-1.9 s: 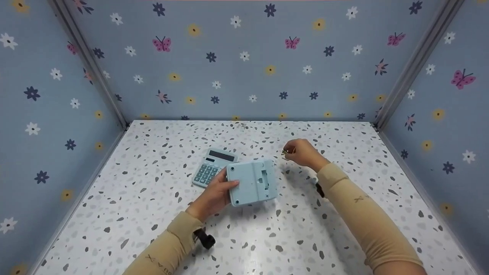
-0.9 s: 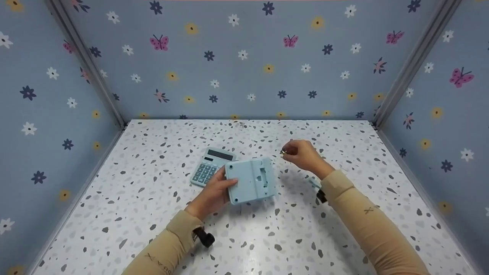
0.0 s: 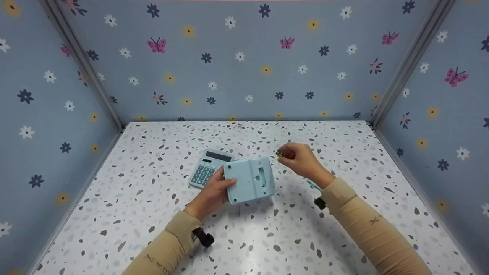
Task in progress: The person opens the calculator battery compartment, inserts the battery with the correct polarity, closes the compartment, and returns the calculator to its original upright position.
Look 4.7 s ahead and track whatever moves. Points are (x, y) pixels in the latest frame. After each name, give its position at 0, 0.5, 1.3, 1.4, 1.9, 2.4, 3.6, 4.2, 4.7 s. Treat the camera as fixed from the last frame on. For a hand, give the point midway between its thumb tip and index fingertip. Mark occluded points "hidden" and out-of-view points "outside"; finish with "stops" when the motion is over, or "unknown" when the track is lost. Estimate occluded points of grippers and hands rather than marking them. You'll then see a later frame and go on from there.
green and gold battery: (279, 154) (275, 158) (271, 167) (270, 167) (267, 171) (266, 176) stops
right hand: (272, 153) (269, 157) (264, 163) (263, 163) (262, 167) (260, 168) (259, 165) (263, 160) (262, 161)

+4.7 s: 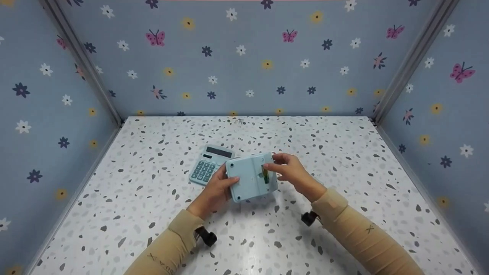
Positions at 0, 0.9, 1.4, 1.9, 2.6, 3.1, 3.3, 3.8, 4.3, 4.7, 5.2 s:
right hand: (263, 157) (262, 160) (262, 161) (261, 160) (263, 161) (266, 160) (269, 159) (276, 155) (284, 153) (290, 153) (294, 159)

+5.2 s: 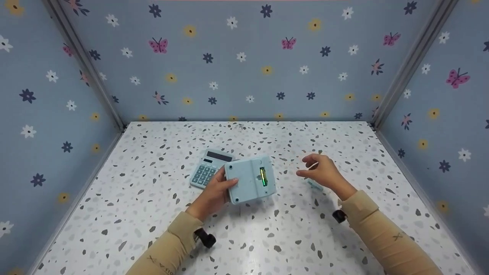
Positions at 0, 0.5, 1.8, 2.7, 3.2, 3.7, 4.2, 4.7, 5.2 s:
light blue battery cover: (314, 184) (314, 184) (312, 182) (311, 182) (310, 180) (309, 176) (307, 172) (301, 169) (295, 169)
right hand: (294, 163) (299, 169) (306, 181) (306, 183) (305, 177) (302, 171) (300, 169) (294, 167) (287, 166)

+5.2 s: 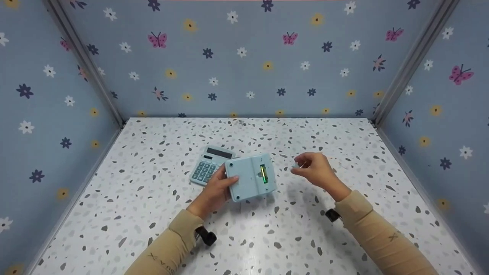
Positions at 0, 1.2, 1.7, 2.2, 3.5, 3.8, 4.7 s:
light blue battery cover: (296, 166) (278, 169) (271, 169) (267, 171) stops
right hand: (288, 163) (272, 168) (264, 169) (260, 169) (261, 170) (261, 172) (263, 163)

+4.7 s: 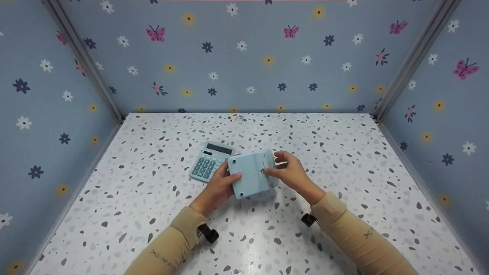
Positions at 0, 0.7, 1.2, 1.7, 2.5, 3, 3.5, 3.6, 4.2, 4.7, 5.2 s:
light blue calculator: (253, 174) (254, 175) (255, 175) (256, 175) (259, 176) (262, 174) (264, 170) (264, 170) (263, 172) (267, 170) (267, 172)
left hand: (236, 161) (237, 161) (241, 162) (243, 163) (250, 167) (255, 173) (261, 177) (262, 179) (266, 183) (263, 177) (247, 157)
right hand: (263, 159) (263, 161) (264, 162) (266, 162) (270, 154) (273, 153) (271, 154) (272, 154) (273, 154) (276, 152) (277, 152)

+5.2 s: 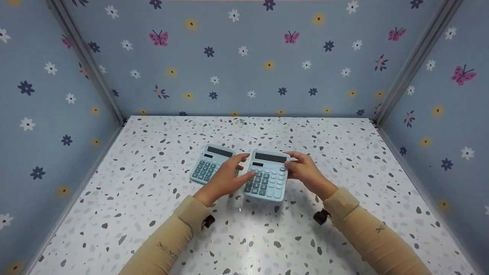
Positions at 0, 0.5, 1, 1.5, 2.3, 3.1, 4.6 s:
light blue calculator: (267, 175) (268, 177) (269, 175) (275, 175) (285, 171) (286, 166) (286, 166)
left hand: (247, 160) (246, 162) (246, 162) (252, 164) (261, 163) (261, 158) (263, 158)
right hand: (277, 156) (277, 156) (280, 156) (285, 154) (295, 151) stops

